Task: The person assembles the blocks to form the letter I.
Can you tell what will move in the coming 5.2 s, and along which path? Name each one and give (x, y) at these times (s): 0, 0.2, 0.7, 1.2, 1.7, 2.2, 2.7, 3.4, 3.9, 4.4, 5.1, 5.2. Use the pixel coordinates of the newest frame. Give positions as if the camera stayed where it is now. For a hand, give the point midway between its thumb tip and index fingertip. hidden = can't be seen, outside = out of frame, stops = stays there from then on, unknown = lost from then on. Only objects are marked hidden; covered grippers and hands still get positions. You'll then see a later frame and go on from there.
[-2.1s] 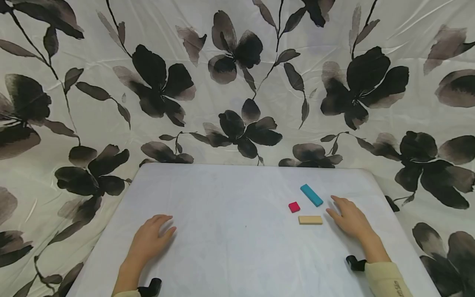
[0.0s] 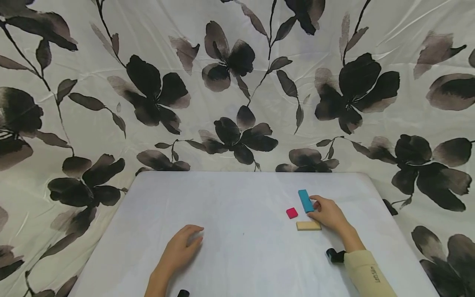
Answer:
blue rectangular block: (306, 200) (305, 200) (304, 199) (300, 198) (300, 198) (302, 198) (296, 194) (286, 197) (280, 199) (275, 205) (267, 210) (266, 211)
left hand: (198, 232) (201, 232) (204, 231) (204, 233) (207, 232) (214, 230) (215, 229) (219, 228) (223, 226) (229, 226) (237, 226) (238, 225)
right hand: (301, 204) (300, 203) (298, 199) (293, 197) (292, 198) (294, 197) (289, 194) (279, 196) (273, 199) (268, 204) (261, 209) (259, 210)

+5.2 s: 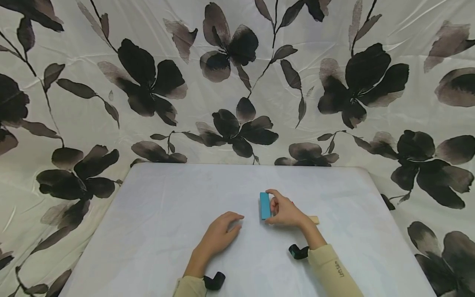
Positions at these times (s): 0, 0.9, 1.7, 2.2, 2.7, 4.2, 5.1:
blue rectangular block: (265, 205) (258, 206) (247, 205) (245, 200) (243, 196) stops
left hand: (236, 220) (237, 217) (230, 213) (228, 206) (229, 198) (233, 196) (235, 196)
right hand: (258, 204) (251, 205) (241, 203) (239, 199) stops

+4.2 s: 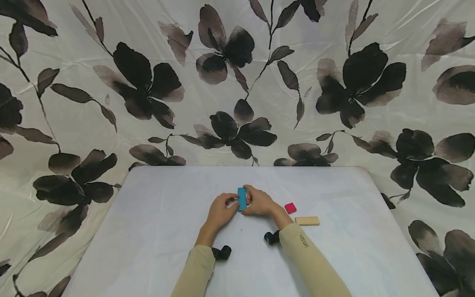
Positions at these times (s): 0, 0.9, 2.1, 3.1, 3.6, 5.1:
right hand: (236, 198) (236, 198) (265, 201) (305, 218) (306, 219) (293, 227)

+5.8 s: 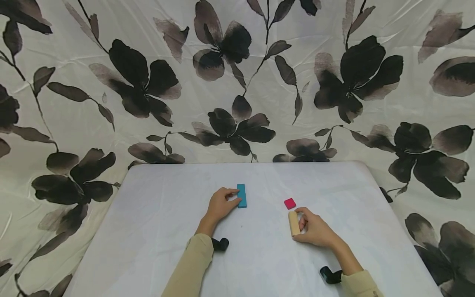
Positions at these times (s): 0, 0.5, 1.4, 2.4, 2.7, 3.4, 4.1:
natural wood rectangular block: (294, 224) (284, 221) (268, 218) (254, 219) (251, 219) (247, 219) (245, 219)
right hand: (286, 224) (276, 221) (260, 218) (246, 218) (243, 217) (239, 218) (237, 218)

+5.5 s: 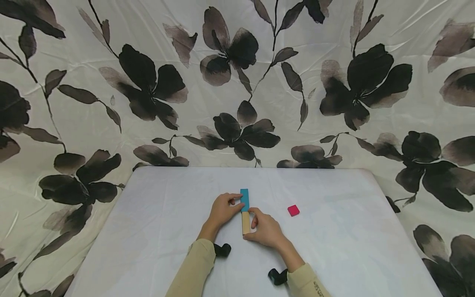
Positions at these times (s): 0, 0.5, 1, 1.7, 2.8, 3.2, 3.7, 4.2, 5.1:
left hand: (237, 199) (237, 199) (237, 199) (237, 200) (239, 209) (239, 210) stops
right hand: (238, 221) (239, 225) (239, 225) (239, 225) (239, 225) (239, 226) (238, 226) (254, 215) (294, 212)

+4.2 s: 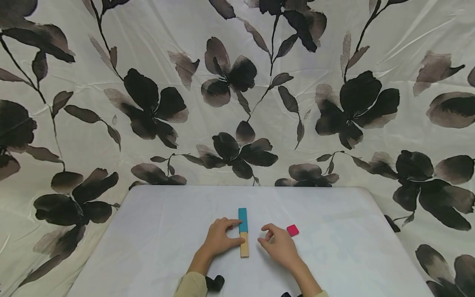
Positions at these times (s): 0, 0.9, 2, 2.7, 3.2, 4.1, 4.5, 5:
small red square block: (292, 230) (292, 230) (294, 230) (294, 228) (293, 226) (282, 217) (274, 213) (268, 208)
right hand: (253, 233) (294, 230) (288, 232) (288, 232) (288, 228) (277, 217) (269, 213) (262, 208)

